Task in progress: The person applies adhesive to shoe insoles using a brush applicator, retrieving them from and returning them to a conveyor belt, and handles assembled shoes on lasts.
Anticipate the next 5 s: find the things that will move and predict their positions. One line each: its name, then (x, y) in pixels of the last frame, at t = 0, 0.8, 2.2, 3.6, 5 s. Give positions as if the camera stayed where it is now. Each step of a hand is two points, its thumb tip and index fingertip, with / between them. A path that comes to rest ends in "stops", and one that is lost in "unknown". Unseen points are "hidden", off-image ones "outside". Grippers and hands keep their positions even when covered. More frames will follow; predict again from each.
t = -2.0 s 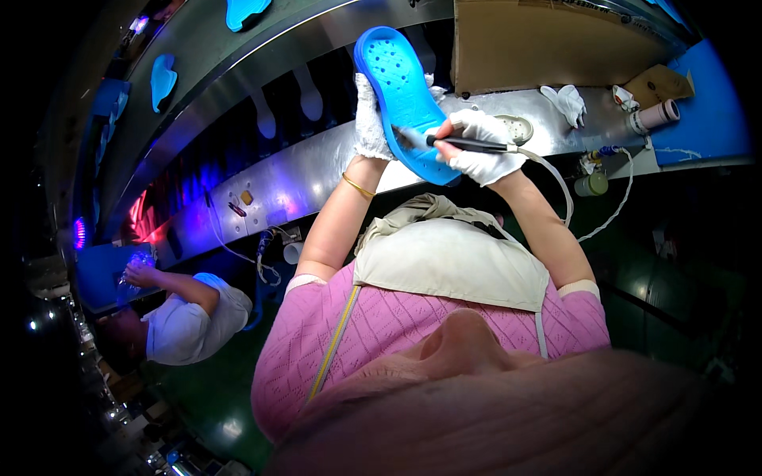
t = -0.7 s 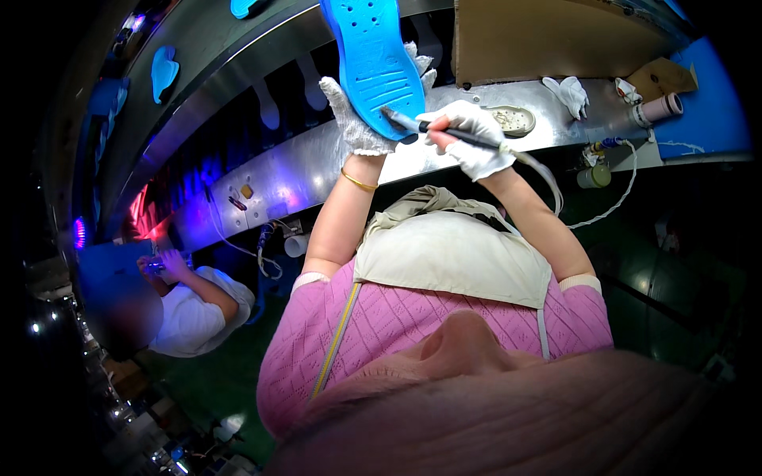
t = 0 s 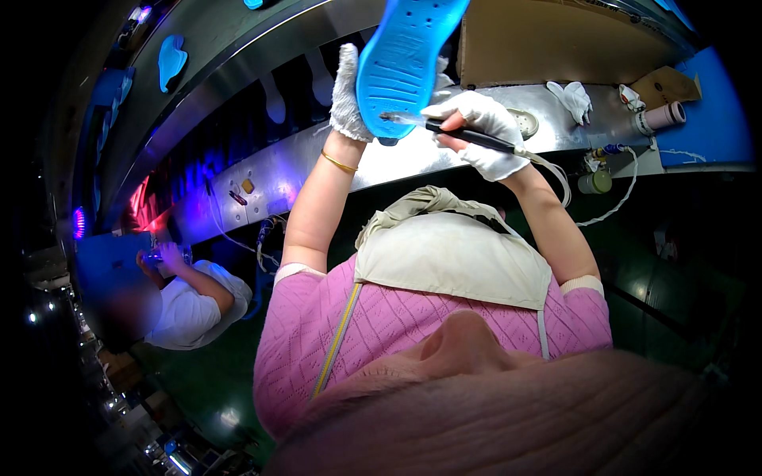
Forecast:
black brush applicator with hose: (450, 131) (493, 109) (500, 68) (528, 95) (461, 87)
blue shoe insole: (405, 54) (454, 91) (444, 74) outside hidden
blue shoe insole: (254, 2) (254, 2) (254, 2) (254, 2) (373, 125)
left hand: (342, 47)/(414, 43) (436, 50)/(451, 76) (377, 70)/(450, 69) outside (297, 87)/(367, 64)
right hand: (439, 143)/(447, 130) (481, 132)/(480, 125) (482, 68)/(483, 62) (515, 99)/(521, 90) (445, 90)/(455, 79)

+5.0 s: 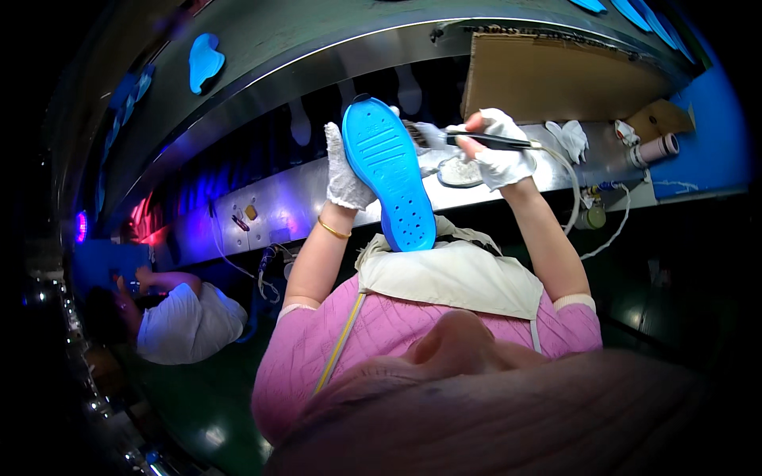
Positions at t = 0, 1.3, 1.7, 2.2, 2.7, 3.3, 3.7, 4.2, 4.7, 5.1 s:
black brush applicator with hose: (472, 138) (460, 192) (453, 181) (460, 174) (456, 179) (475, 159) (497, 146) (480, 161) (459, 185) (466, 183)
blue shoe insole: (391, 173) (420, 166) (378, 126) (374, 109) (432, 119) (420, 128) (391, 134) (445, 155) (422, 131) (413, 129)
left hand: (317, 125)/(384, 107) (379, 149)/(427, 150) (316, 134)/(407, 93) (304, 137)/(406, 83) (411, 98)/(441, 100) (422, 90)/(432, 108) (353, 93)/(413, 104) (406, 116)/(455, 120) (374, 100)/(431, 96) (358, 95)/(421, 91)
right hand: (457, 140)/(466, 129) (446, 197)/(450, 190) (434, 190)/(437, 181) (447, 185)/(452, 175) (447, 189)/(443, 183) (459, 167)/(458, 165) (483, 148)/(491, 138) (464, 158)/(472, 148) (447, 184)/(451, 174) (447, 190)/(447, 176)

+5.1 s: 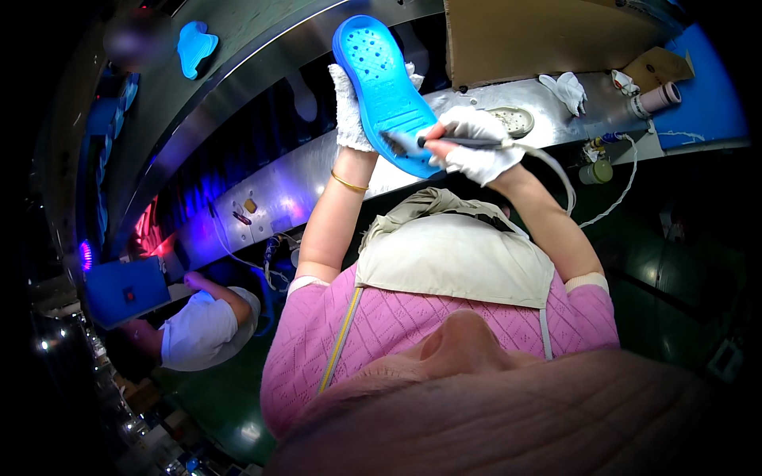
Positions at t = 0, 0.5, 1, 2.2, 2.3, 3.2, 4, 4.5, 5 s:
black brush applicator with hose: (450, 143) (443, 146) (447, 133) (442, 160) (451, 162) (482, 127) (510, 49) (500, 67) (475, 170)
blue shoe insole: (387, 95) (384, 69) (372, 68) (416, 65) (422, 68) (440, 77) (430, 108) (420, 101) (382, 61)
left hand: (326, 72)/(392, 56) (329, 90)/(398, 55) (312, 92)/(379, 47) (357, 49)/(420, 53) (367, 50)/(416, 58) (381, 64)/(447, 69) (378, 99)/(445, 98) (370, 103)/(420, 100) (324, 74)/(393, 58)
right hand: (431, 153)/(429, 138) (427, 153)/(428, 142) (433, 142)/(434, 134) (440, 166)/(437, 163) (447, 177)/(443, 170) (461, 129)/(465, 123) (487, 49)/(490, 41) (489, 73)/(489, 65) (454, 164)/(448, 155)

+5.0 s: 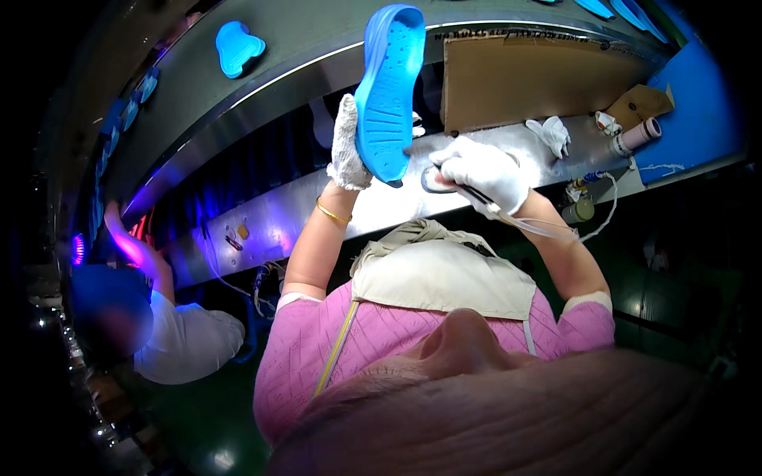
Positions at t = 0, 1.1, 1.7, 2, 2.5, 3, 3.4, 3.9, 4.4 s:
black brush applicator with hose: (464, 188) (481, 140) (446, 138) (426, 131) (425, 181) (450, 174) (431, 183) (429, 183) (433, 176)
blue shoe insole: (238, 49) (239, 135) (400, 175) (411, 170) (396, 170) (391, 151) (348, 128) (357, 118) (390, 124)
left hand: (341, 98)/(398, 92) (131, 145)/(160, 118) (337, 133)/(399, 119) (355, 129)/(407, 116) (340, 127)/(397, 121) (339, 142)/(408, 128) (293, 148)/(367, 94) (299, 149)/(389, 95) (374, 93)/(406, 101)
right hand: (446, 183)/(442, 174) (469, 144)/(476, 131) (436, 146)/(445, 138) (418, 127)/(425, 113) (415, 182)/(420, 169) (428, 183)/(430, 175) (416, 190)/(418, 183) (422, 198)/(423, 185) (424, 190)/(421, 183)

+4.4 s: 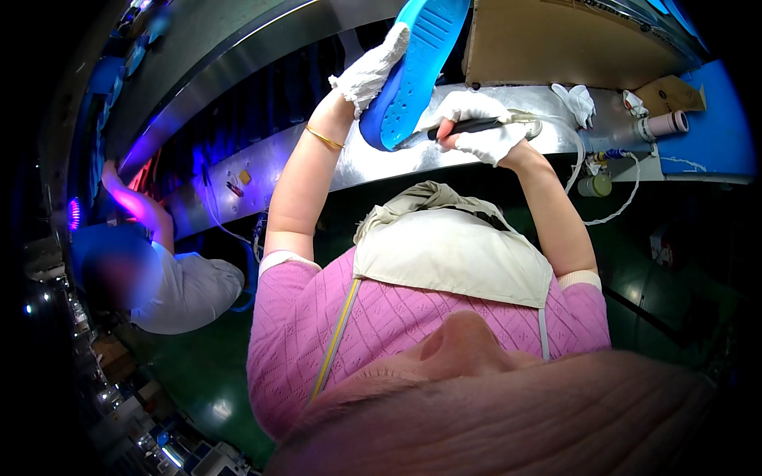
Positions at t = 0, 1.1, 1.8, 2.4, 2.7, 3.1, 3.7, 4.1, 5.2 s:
black brush applicator with hose: (457, 129) (491, 110) (480, 109) (441, 132) (474, 98) (475, 101) (439, 107) (454, 126) (465, 97)
blue shoe insole: (414, 69) (358, 90) (446, 111) (381, 98) (407, 78) (418, 43) (376, 19) (376, 29) (448, 69)
left hand: (399, 34)/(432, 47) (331, 58)/(391, 57) (395, 81)/(456, 83) (330, 78)/(395, 62) (339, 74)/(422, 54) (358, 61)/(432, 37) (325, 48)/(395, 16) (312, 42)/(392, 9) (422, 39)/(439, 59)
right hand: (445, 142)/(444, 134) (474, 118)/(482, 107) (466, 113)/(472, 106) (425, 140)/(429, 132) (459, 106)/(462, 97) (459, 103)/(461, 96) (430, 106)/(430, 98) (443, 135)/(445, 129) (463, 117)/(462, 109)

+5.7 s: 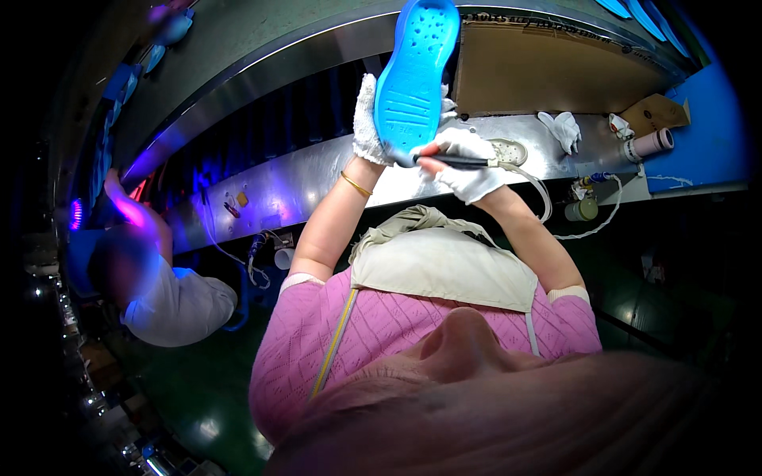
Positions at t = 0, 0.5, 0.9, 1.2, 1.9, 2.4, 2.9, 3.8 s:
black brush applicator with hose: (443, 161) (448, 131) (494, 72) (490, 107) (461, 164) (520, 123) (481, 151) (495, 4)
blue shoe insole: (416, 79) (413, 98) (429, 116) (421, 110) (391, 81) (327, 34) (257, 37) (285, 6)
left hand: (366, 76)/(430, 74) (369, 96)/(422, 95) (384, 107)/(434, 115) (375, 107)/(423, 111) (347, 83)/(403, 80) (271, 15)/outside (244, 5)/outside outside
right hand: (424, 162)/(427, 153) (430, 137)/(428, 128) (473, 78)/(478, 66) (469, 117)/(474, 106) (455, 161)/(447, 158) (505, 131)/(508, 122) (483, 147)/(487, 151) (680, 74)/(655, 8)

